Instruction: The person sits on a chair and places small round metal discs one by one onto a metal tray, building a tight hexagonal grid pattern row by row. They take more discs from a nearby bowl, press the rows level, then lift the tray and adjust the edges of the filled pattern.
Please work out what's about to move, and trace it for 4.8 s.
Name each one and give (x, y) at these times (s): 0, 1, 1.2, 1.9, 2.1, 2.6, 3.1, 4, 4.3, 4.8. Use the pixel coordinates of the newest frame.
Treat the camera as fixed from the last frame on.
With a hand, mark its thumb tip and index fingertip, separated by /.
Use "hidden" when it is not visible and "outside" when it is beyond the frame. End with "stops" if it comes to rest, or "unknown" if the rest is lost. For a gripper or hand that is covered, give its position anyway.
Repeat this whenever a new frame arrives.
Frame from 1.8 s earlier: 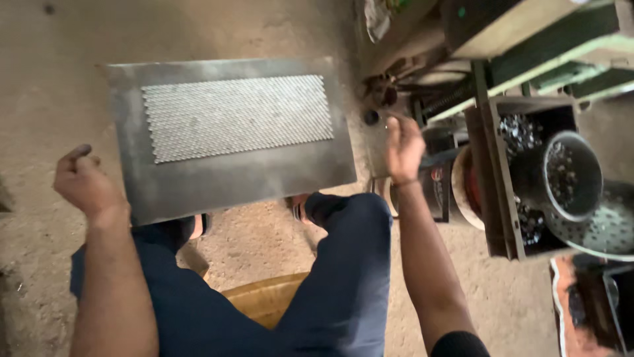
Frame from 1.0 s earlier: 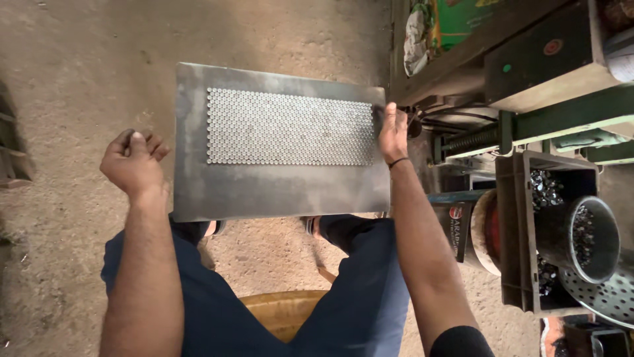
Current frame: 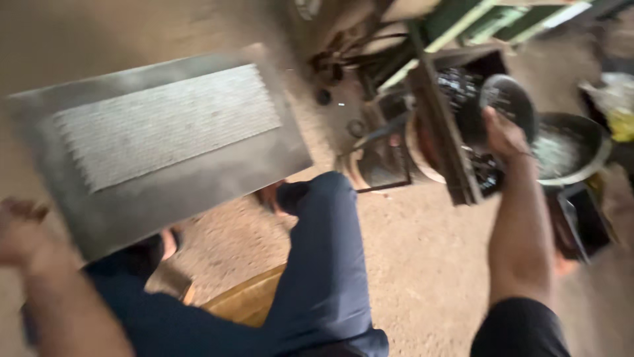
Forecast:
handful of small metal discs: hidden hidden (413, 111) (199, 179) (195, 181) (194, 179) (196, 178) stops
left hand: outside (169, 191)/(167, 187) (192, 189)/(191, 186) (196, 190)/(184, 190) (193, 190)/(179, 188) (170, 200)/(155, 192) (177, 197)/(170, 194) (196, 180)/(189, 181) (188, 179)/(179, 180) (197, 198)/(189, 198)
right hand: (487, 106)/(488, 109) (481, 96)/(477, 106) (410, 102)/(402, 112) (201, 182)/(195, 172) (203, 184)/(193, 172) (222, 180)/(219, 169) (219, 181)/(217, 176) (205, 167)/(209, 163) (213, 159)/(217, 156) (210, 195)/(206, 189)

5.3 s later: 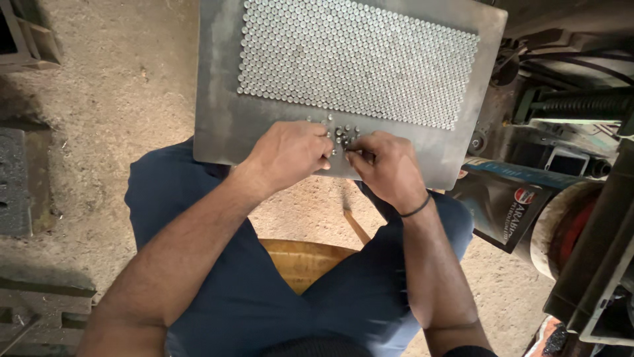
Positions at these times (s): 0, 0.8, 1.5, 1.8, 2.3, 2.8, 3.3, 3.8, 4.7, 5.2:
handful of small metal discs: (343, 138) (344, 136) (342, 134) (341, 135) (345, 136) (335, 137) (338, 138) (340, 136) (344, 136) (328, 134)
left hand: (327, 164)/(320, 156) (334, 149)/(324, 148) (335, 155)/(325, 155) (331, 146)/(321, 144) (332, 139)/(329, 136) (326, 135)/(325, 129) (321, 121)/(319, 117) (318, 138)/(315, 134) (325, 140)/(317, 137) (317, 130)/(308, 125)
right hand: (351, 155)/(352, 147) (355, 142)/(362, 136) (356, 134)/(362, 131) (351, 137)/(357, 131) (354, 136)/(359, 130) (344, 137)/(352, 133) (371, 135)/(373, 127) (390, 142)/(397, 132) (440, 112)/(437, 110) (344, 142)/(344, 134)

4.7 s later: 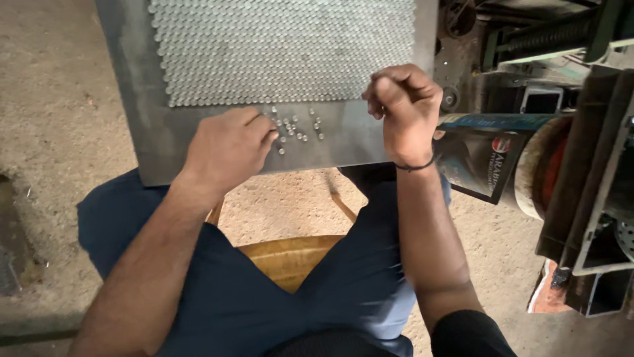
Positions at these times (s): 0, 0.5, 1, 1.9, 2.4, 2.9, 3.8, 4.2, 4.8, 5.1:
handful of small metal discs: (294, 128) (277, 129) (287, 129) (290, 130) (279, 131) (268, 126) (200, 122) (198, 117) stops
left hand: (275, 136)/(266, 134) (264, 128)/(253, 125) (271, 128)/(270, 116) (271, 122)/(264, 125) (254, 142)/(243, 128) (256, 131)/(248, 121) (184, 131)/(175, 125) (180, 115)/(173, 112) (178, 110)/(168, 106) (176, 112)/(165, 107)
right hand: (384, 83)/(380, 81) (295, 134)/(292, 125) (305, 130)/(302, 122) (337, 98)/(342, 95) (302, 148)/(305, 126) (264, 142)/(263, 127) (197, 147)/(197, 139) (194, 150)/(184, 130) (191, 151)/(182, 126) (190, 152)/(177, 122)

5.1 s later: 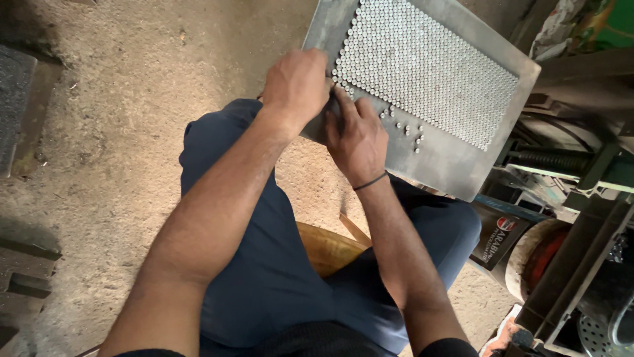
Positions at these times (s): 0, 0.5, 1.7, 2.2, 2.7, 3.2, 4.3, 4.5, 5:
handful of small metal discs: (345, 90) (349, 94) (362, 99) (363, 99) (361, 101) (362, 104) (378, 103) stops
left hand: (329, 80)/(320, 72) (331, 89)/(331, 85) (347, 97)/(345, 95) (354, 91)/(346, 87) (344, 109)/(339, 100) (342, 114)/(340, 103) (368, 103)/(362, 98) (371, 102)/(361, 93) (374, 107)/(366, 96)
right hand: (330, 115)/(337, 87) (340, 120)/(348, 98) (347, 122)/(358, 99) (350, 123)/(361, 99) (353, 121)/(366, 98) (362, 120)/(375, 96) (383, 113)/(388, 110) (381, 114)/(386, 111) (387, 109)/(392, 110)

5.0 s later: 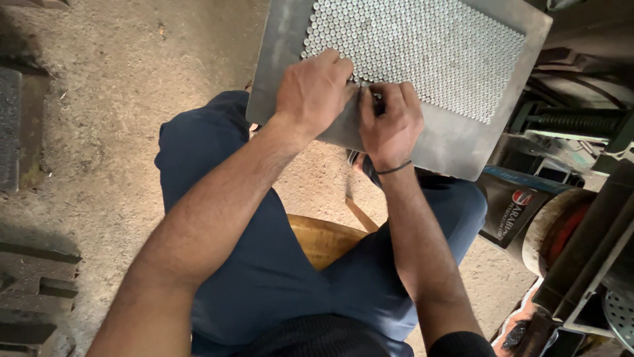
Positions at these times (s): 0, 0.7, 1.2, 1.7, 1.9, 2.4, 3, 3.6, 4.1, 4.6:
handful of small metal discs: (362, 85) (366, 86) (385, 99) (388, 98) (390, 96) (391, 94) (397, 95) (410, 106) (413, 109) (417, 109)
left hand: (353, 89)/(344, 78) (360, 86)/(348, 77) (369, 110)/(365, 107) (378, 111)/(370, 109) (379, 109)/(372, 106) (379, 111)/(374, 107) (383, 115)/(378, 106) (393, 130)/(395, 113) (400, 128)/(404, 105) (403, 132)/(407, 104)
right hand: (367, 90)/(372, 91) (372, 90)/(379, 92) (389, 112)/(396, 109) (393, 105)/(400, 107) (393, 103)/(401, 105) (395, 100)/(402, 107) (401, 100)/(410, 108) (416, 120)/(426, 115) (422, 115)/(428, 114) (420, 119)/(431, 118)

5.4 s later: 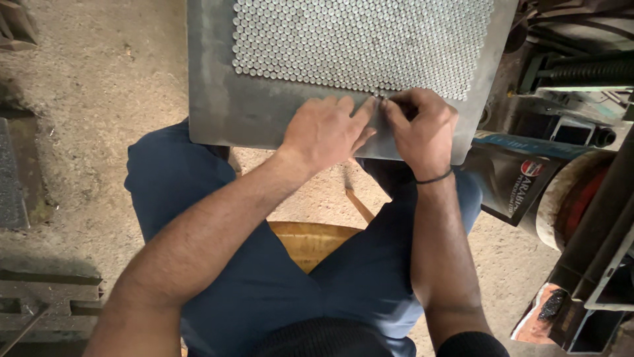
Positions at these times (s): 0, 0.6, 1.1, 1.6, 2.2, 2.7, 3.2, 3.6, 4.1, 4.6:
left hand: (374, 132)/(369, 97) (374, 130)/(369, 95) (375, 131)/(371, 94) (270, 85)/(258, 84) (253, 78)/(235, 74) (225, 50)/(211, 46) (165, 40)/(164, 51) (147, 52)/(159, 62) (156, 57)/(162, 68) (175, 77)/(161, 61)
right hand: (388, 101)/(395, 98) (386, 96)/(395, 96) (390, 97)/(395, 94) (393, 98)/(399, 96) (383, 101)/(390, 97) (423, 110)/(430, 106) outside outside outside outside

